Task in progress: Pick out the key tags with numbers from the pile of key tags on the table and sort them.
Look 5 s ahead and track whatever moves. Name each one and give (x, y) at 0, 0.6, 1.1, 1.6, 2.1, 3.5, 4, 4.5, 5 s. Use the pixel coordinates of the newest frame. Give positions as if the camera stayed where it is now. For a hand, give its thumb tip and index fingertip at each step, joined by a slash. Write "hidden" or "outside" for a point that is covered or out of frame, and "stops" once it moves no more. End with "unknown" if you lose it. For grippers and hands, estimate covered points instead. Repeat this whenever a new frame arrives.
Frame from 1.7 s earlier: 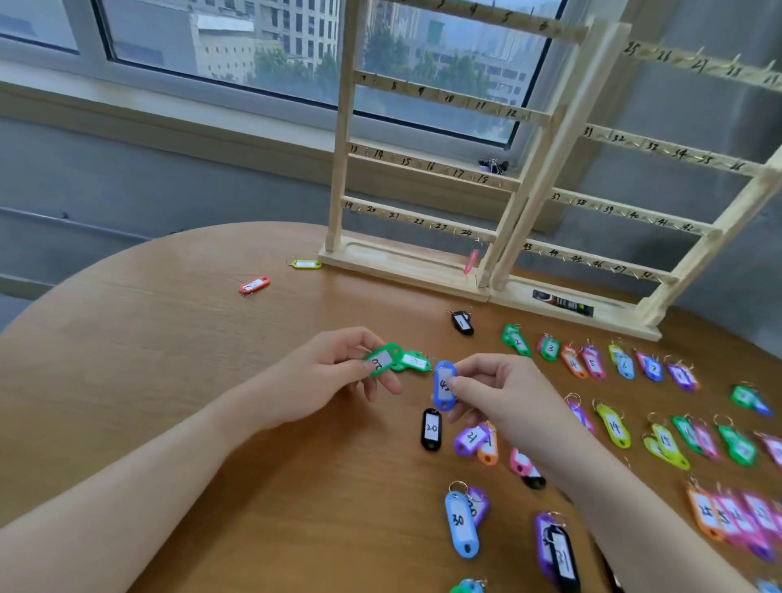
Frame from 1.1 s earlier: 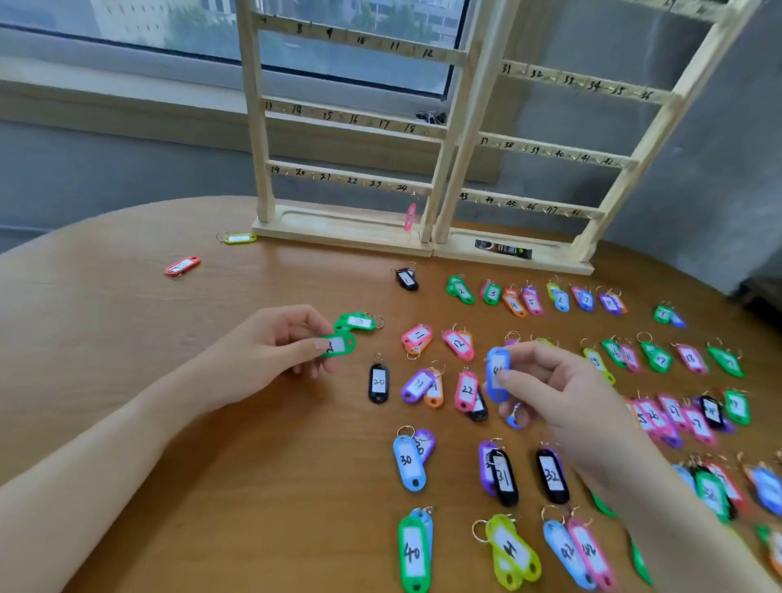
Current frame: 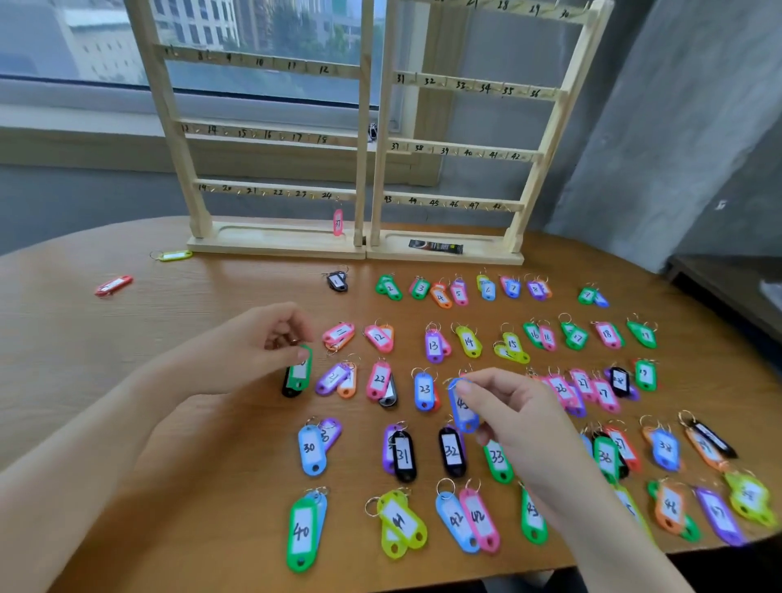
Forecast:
blue key tag 45: (463, 405) (420, 396) (466, 411) (601, 418) (630, 487) (635, 515) stops
left hand: (305, 354)/(312, 343) (300, 352)/(300, 355) (299, 348)/(301, 344) (375, 342)/(371, 343) (493, 395)/(490, 400) (441, 382)/(440, 387) (163, 344)/(166, 341) (116, 286)/(100, 276) (113, 281)/(108, 272)
right hand: (456, 384)/(448, 395) (428, 375)/(418, 392) (466, 397)/(474, 412) (620, 404)/(615, 420) (645, 466)/(643, 488) (544, 389)/(554, 404) (269, 322)/(280, 326) (183, 249)/(172, 250) (164, 254)/(179, 264)

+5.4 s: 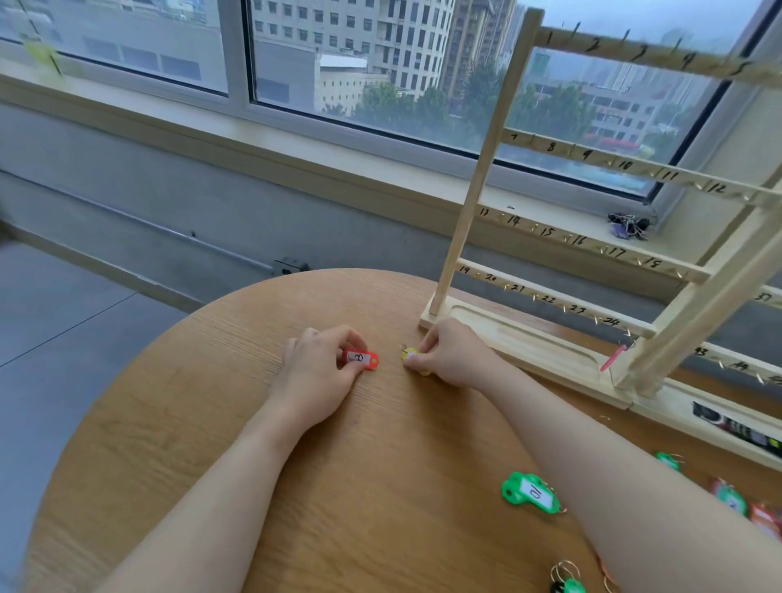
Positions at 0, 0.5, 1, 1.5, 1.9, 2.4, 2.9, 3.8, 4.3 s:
red key tag 43: (360, 358) (402, 385) (585, 492) outside outside outside hidden outside outside
yellow key tag 47: (413, 357) (457, 365) (672, 504) outside outside outside hidden hidden hidden
left hand: (367, 355)/(366, 350) (394, 376)/(412, 378) (569, 480)/(593, 480) outside outside outside unknown
right hand: (406, 356)/(422, 363) (464, 356)/(454, 366) (678, 494)/(667, 491) outside outside outside unknown

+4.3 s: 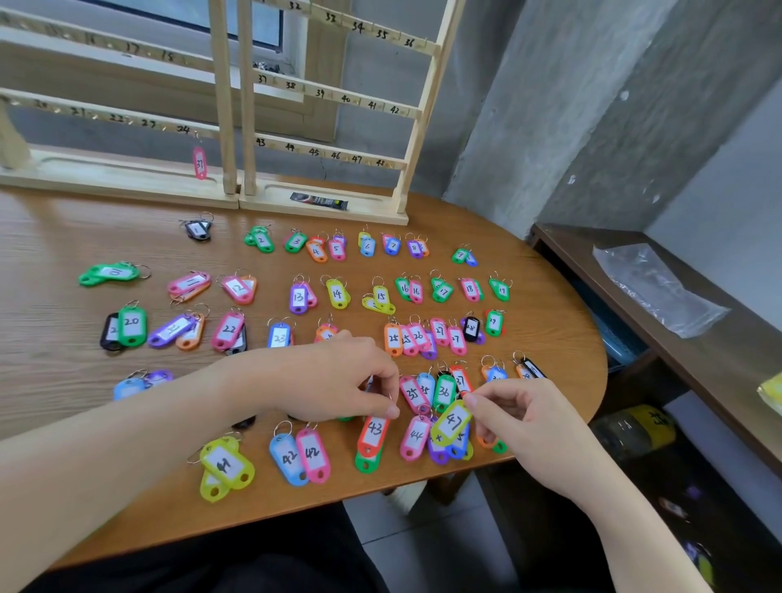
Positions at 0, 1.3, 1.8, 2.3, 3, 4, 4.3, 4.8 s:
red key tag 43: (373, 434) (379, 449) stops
yellow key tag 47: (451, 423) (532, 401) (524, 429) stops
pink key tag 37: (199, 161) (199, 161) (199, 161) (199, 161) (199, 161) (203, 163) (194, 163) (214, 170)
left hand: (403, 406)/(392, 404) (433, 406)/(421, 396) (450, 404)/(433, 397) (442, 387)/(425, 382) (182, 297)/(179, 305) (69, 224)/(62, 234) (67, 221)/(63, 231) (66, 218)/(72, 227)
right hand: (466, 395)/(468, 425) (552, 387)/(546, 402) (539, 416)/(541, 430) (530, 398)/(543, 414) (287, 249)/(290, 259) (180, 158)/(203, 153) (189, 157)/(187, 174) (209, 168)/(198, 174)

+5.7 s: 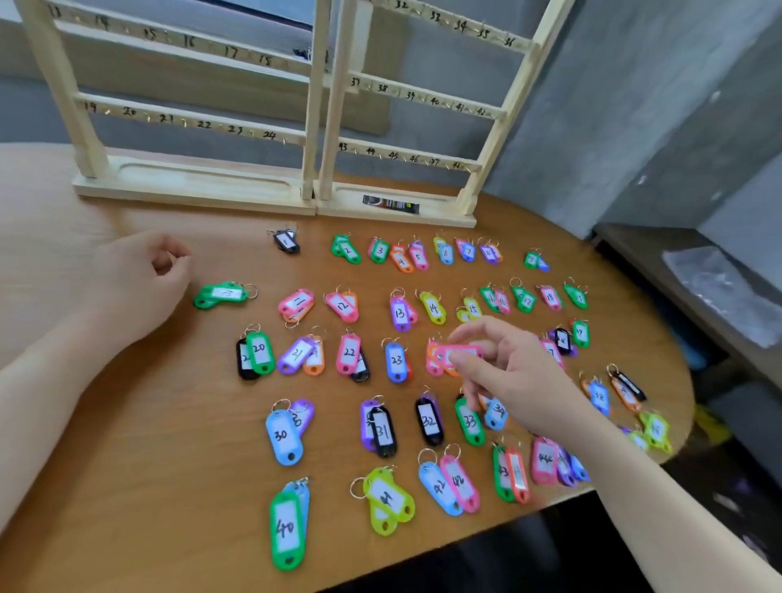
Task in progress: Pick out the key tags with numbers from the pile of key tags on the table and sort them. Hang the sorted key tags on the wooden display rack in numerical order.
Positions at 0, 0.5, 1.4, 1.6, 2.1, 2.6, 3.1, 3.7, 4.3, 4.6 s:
pink key tag 37: (456, 355) (483, 384) (583, 403) (589, 397) (586, 379) (579, 403) hidden hidden hidden hidden
black key tag 1: (285, 241) (285, 241) (285, 241) (285, 241) (285, 241) (285, 241) (285, 241) (291, 236) (341, 241) (344, 209)
left hand: (186, 260)/(189, 262) (243, 282)/(259, 283) (443, 357)/(447, 371) (458, 354)/(463, 368) (464, 352)/(465, 361) (454, 325)/(462, 334) (248, 280)/(241, 290) (238, 213)/(250, 214) (290, 228)/(287, 223) (293, 222)/(294, 224)
right hand: (452, 354)/(450, 350) (502, 369)/(479, 379) (605, 391)/(598, 392) (604, 380)/(598, 381) (595, 362)/(592, 363) (571, 378)/(573, 381) (455, 298)/(463, 310) (272, 225)/(298, 228) (332, 217)/(336, 232) (340, 194)/(340, 211)

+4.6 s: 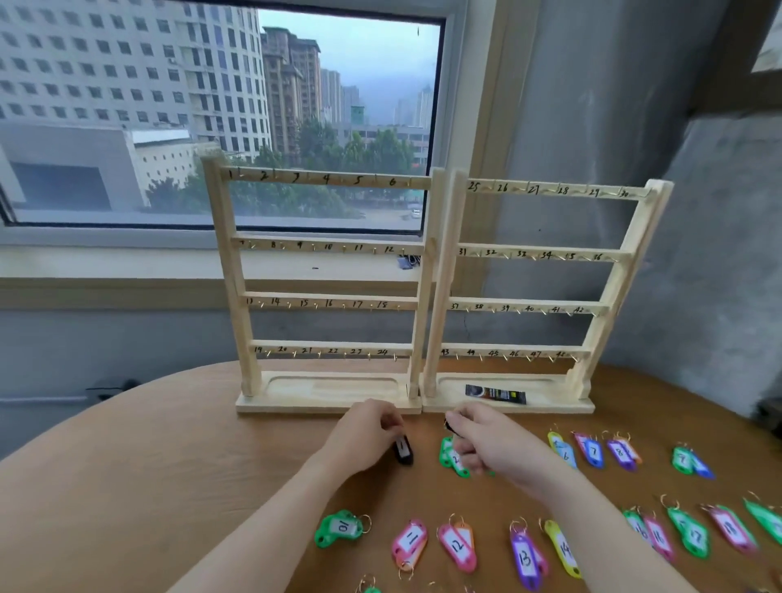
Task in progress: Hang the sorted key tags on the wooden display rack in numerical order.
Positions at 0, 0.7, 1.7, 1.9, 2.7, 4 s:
black key tag 1: (402, 449) (224, 213) (245, 205) stops
black key tag 1: (451, 424) (317, 230) (256, 180) (253, 211) (252, 184) (254, 205)
green key tag 2: (446, 454) hidden hidden hidden hidden (462, 463)
left hand: (400, 427)/(402, 429) (220, 175)/(220, 186) (206, 186)/(213, 200) (198, 208)/(201, 224) (201, 256)/(201, 267) (435, 434)/(449, 425)
right hand: (446, 414)/(447, 432) (308, 232)/(301, 250) (242, 170)/(226, 185) (249, 205)/(240, 223) (241, 170)/(228, 189) (458, 449)/(468, 449)

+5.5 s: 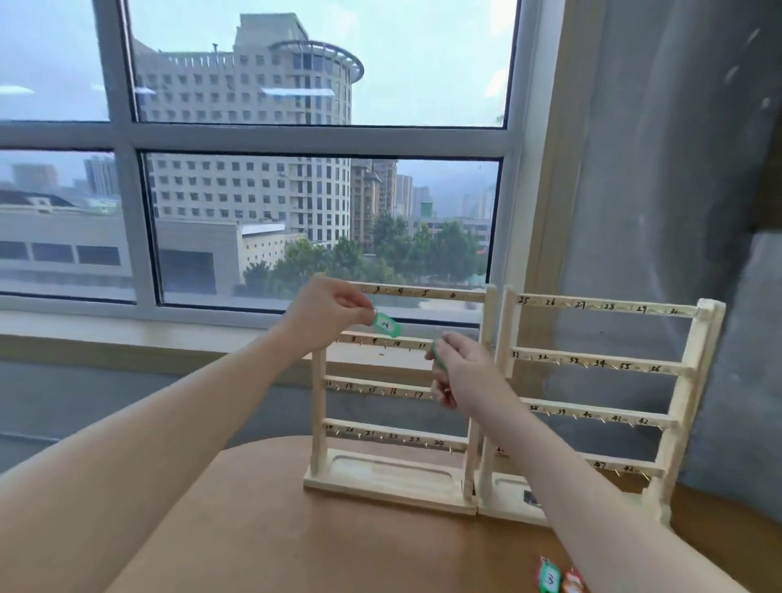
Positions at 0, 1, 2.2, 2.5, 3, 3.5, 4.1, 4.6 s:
green key tag 2: (385, 324) (353, 301) (361, 309) stops
green key tag 2: (437, 356) (375, 302) (366, 311) stops
green key tag 3: (549, 577) (549, 577) (549, 577) (549, 577) (549, 577) (539, 577) (533, 582) (502, 567)
pinkish-red key tag: hidden hidden hidden hidden hidden (555, 572) (541, 568) (537, 528)
left hand: (375, 315)/(374, 314) (356, 274)/(359, 280) (352, 285)/(362, 288) (404, 380)/(416, 383) (544, 566)/(542, 555) (527, 548)/(531, 550) (536, 558)/(530, 554) (494, 541)/(495, 547)
right hand: (439, 343)/(430, 362) (375, 289)/(364, 304) (385, 319)/(380, 342) (451, 388)/(458, 417) (606, 549)/(619, 588) (568, 565)/(567, 577) (542, 546)/(539, 541) (541, 516)/(540, 539)

